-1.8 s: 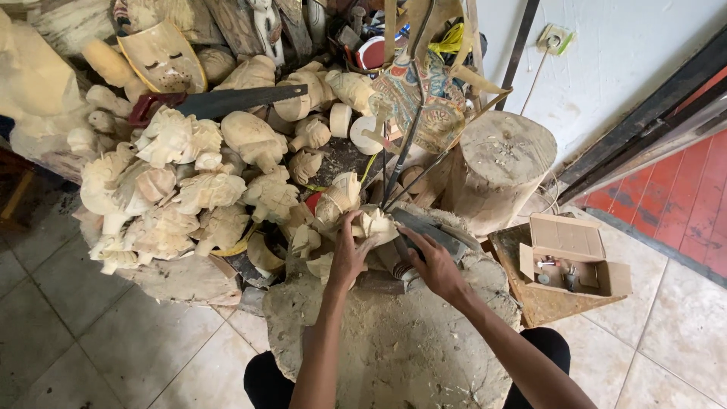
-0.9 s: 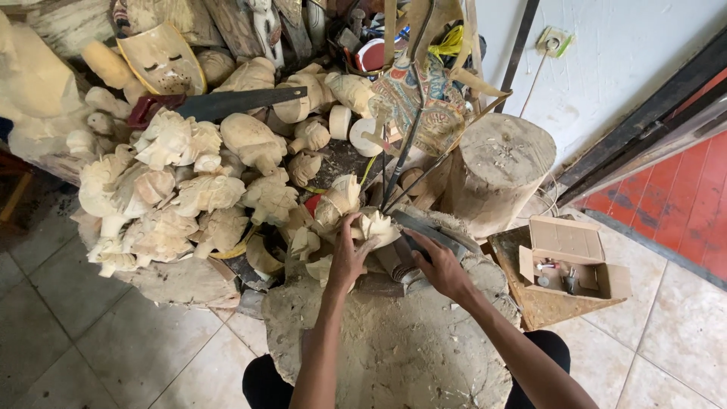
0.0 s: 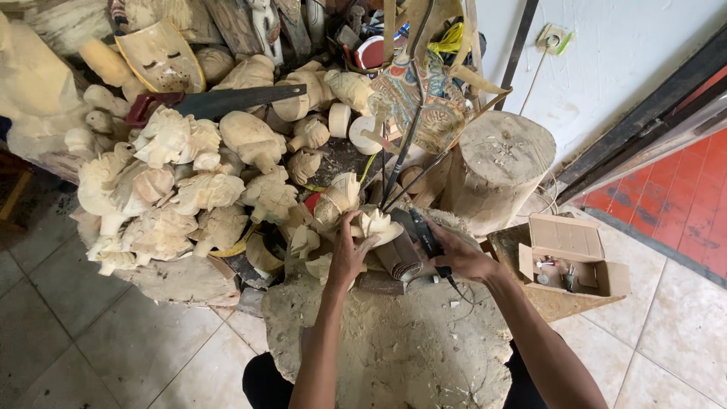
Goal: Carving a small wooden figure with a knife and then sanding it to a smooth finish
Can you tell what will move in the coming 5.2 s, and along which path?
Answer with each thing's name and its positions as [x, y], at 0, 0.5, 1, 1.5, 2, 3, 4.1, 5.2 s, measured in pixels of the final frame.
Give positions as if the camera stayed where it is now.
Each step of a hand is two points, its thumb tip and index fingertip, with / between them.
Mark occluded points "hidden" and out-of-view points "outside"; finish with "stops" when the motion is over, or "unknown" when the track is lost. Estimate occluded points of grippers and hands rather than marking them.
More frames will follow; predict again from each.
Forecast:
small carved wooden figure: [377, 226] [377, 226] [379, 226] [386, 246] [379, 251] [376, 250] [378, 256] [378, 256]
left hand: [379, 234]/[360, 212] [378, 234]/[360, 212] [382, 236]/[362, 213] [391, 263]/[383, 251] [389, 268]/[379, 254] [389, 263]/[376, 243] [371, 331]/[331, 285] [361, 372]/[303, 334]
right hand: [429, 268]/[421, 218] [430, 270]/[423, 217] [432, 264]/[428, 210] [433, 248]/[425, 221] [425, 245]/[416, 220] [422, 252]/[417, 223] [362, 306]/[346, 275] [320, 347]/[305, 322]

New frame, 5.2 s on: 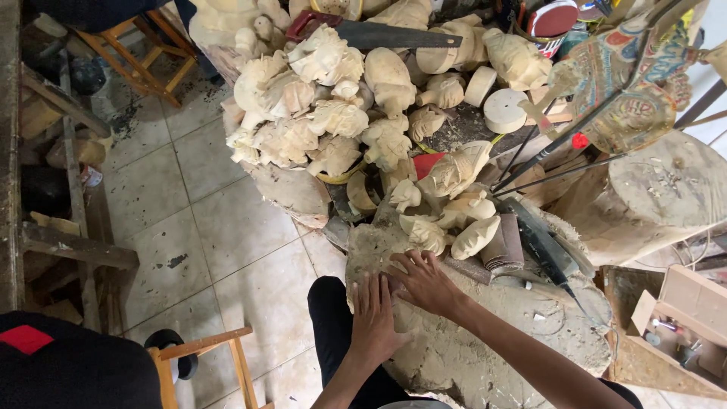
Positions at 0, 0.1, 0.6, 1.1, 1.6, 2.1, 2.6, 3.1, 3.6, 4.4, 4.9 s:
small piece of sandpaper: [390, 281] [389, 281] [396, 283] [462, 273] [542, 263] [552, 246] [504, 239] [483, 248] [490, 251] stops
left hand: [419, 334]/[385, 277] [420, 333]/[384, 278] [420, 336]/[385, 277] [447, 303]/[433, 250] [478, 261]/[470, 229] [492, 263]/[475, 229] [490, 258]/[488, 212] stops
right hand: [393, 295]/[386, 267] [392, 294]/[388, 268] [391, 291]/[393, 274] [467, 273]/[471, 270] [557, 263]/[558, 261] [553, 257]/[558, 246] [511, 251]/[495, 241] [493, 266]/[479, 256] [515, 254]/[498, 234] [500, 265]/[487, 251] [497, 264]/[481, 251]

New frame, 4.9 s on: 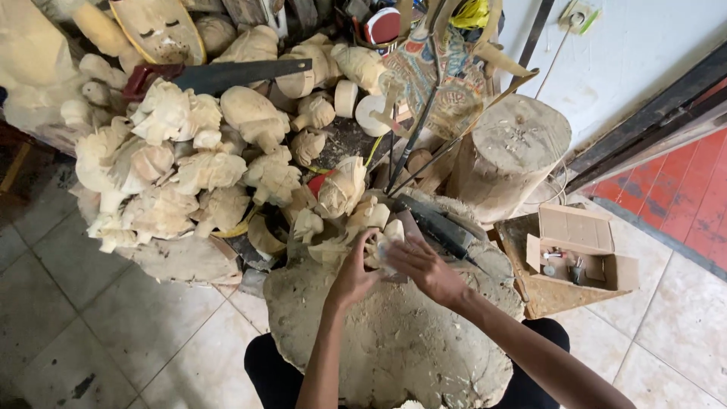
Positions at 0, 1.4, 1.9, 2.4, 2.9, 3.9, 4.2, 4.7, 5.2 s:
small carved wooden figure: [384, 244] [385, 244] [383, 233] [382, 241] [377, 233] [374, 262] [362, 264] [380, 266] [383, 241]
small piece of sandpaper: [387, 253] [403, 231] [399, 227] [391, 229] [411, 213] [404, 240] [404, 241] [417, 230] [393, 231]
left hand: [390, 267]/[378, 226] [392, 265]/[375, 230] [390, 261]/[375, 225] [392, 259]/[372, 220] [387, 265]/[365, 224] [371, 290]/[374, 246] [351, 290]/[363, 247] [378, 295]/[374, 249] [392, 260]/[371, 220]
right hand: [399, 267]/[383, 260] [412, 256]/[393, 239] [408, 251]/[393, 242] [401, 249]/[380, 242] [423, 228]/[410, 215] [417, 252]/[398, 245] [420, 252]/[399, 245] [426, 245]/[416, 230] [407, 249]/[384, 241]

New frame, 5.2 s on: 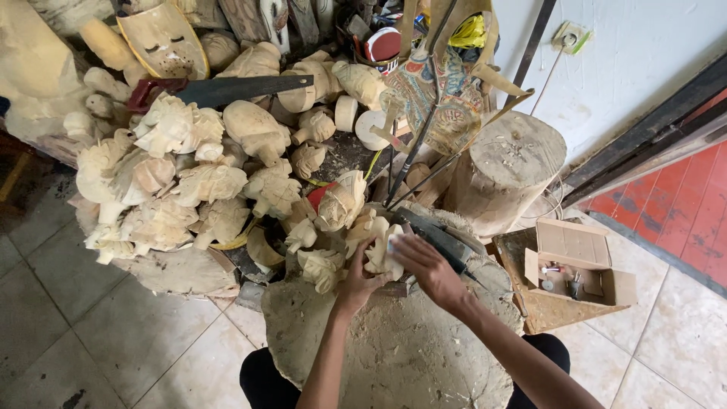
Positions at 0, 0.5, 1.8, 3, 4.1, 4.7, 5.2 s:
small piece of sandpaper: [394, 244] [395, 243] [383, 270] [382, 269] [391, 241] [382, 268] [382, 262]
left hand: [393, 273]/[372, 234] [401, 279]/[379, 242] [401, 290]/[378, 253] [399, 284]/[374, 245] [397, 282]/[374, 246] [397, 285]/[374, 243] [398, 279]/[375, 248]
right hand: [408, 263]/[385, 255] [409, 263]/[389, 254] [390, 285]/[380, 278] [386, 290]/[376, 278] [397, 260]/[384, 250] [391, 281]/[379, 273] [394, 272]/[380, 266]

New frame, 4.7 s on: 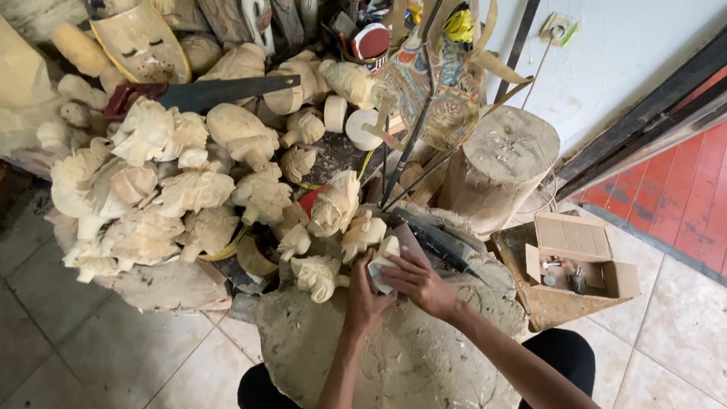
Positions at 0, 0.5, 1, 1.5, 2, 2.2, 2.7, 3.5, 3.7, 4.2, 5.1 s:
small piece of sandpaper: [381, 274] [381, 267] [384, 261] [381, 267] [404, 236] [429, 230] [391, 239] [376, 266] [386, 255] [390, 235] [378, 258]
left hand: [397, 290]/[371, 247] [398, 284]/[372, 253] [400, 288]/[372, 254] [400, 291]/[372, 254] [399, 289]/[370, 252] [396, 286]/[365, 257] [371, 257]/[385, 272] [398, 280]/[374, 261] [395, 284]/[371, 269] [394, 277]/[369, 258] [392, 289]/[365, 258]
right hand: [391, 287]/[377, 278] [394, 277]/[379, 271] [398, 280]/[380, 264] [398, 279]/[377, 273] [419, 250]/[405, 233] [441, 241]/[432, 233] [403, 259]/[383, 249] [384, 271]/[373, 260] [394, 264]/[381, 264] [395, 248]/[387, 238] [380, 280]/[371, 263]

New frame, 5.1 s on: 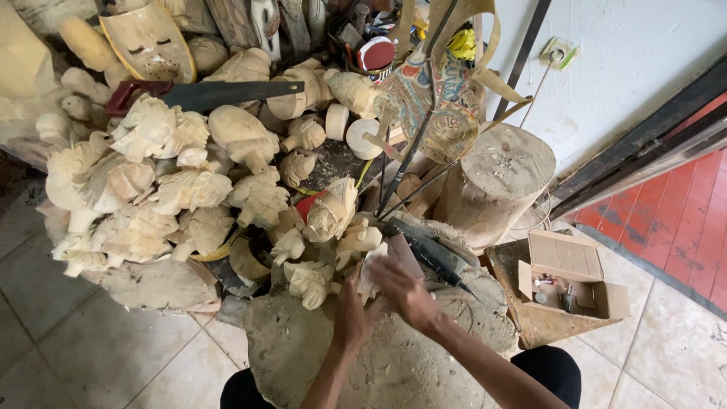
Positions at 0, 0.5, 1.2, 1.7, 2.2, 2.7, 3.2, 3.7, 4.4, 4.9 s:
small piece of sandpaper: [373, 266] [371, 262] [383, 252] [384, 247] [386, 247] [381, 251] [382, 253] [389, 251] [396, 256] [397, 255]
right hand: [373, 288]/[366, 271] [387, 283]/[364, 265] [390, 263]/[379, 257] [392, 264]/[379, 256] [390, 270]/[380, 260] [394, 265]/[379, 256] [395, 269]/[380, 258] [398, 268]/[389, 254] [386, 278]/[392, 252] [398, 263]/[397, 246]

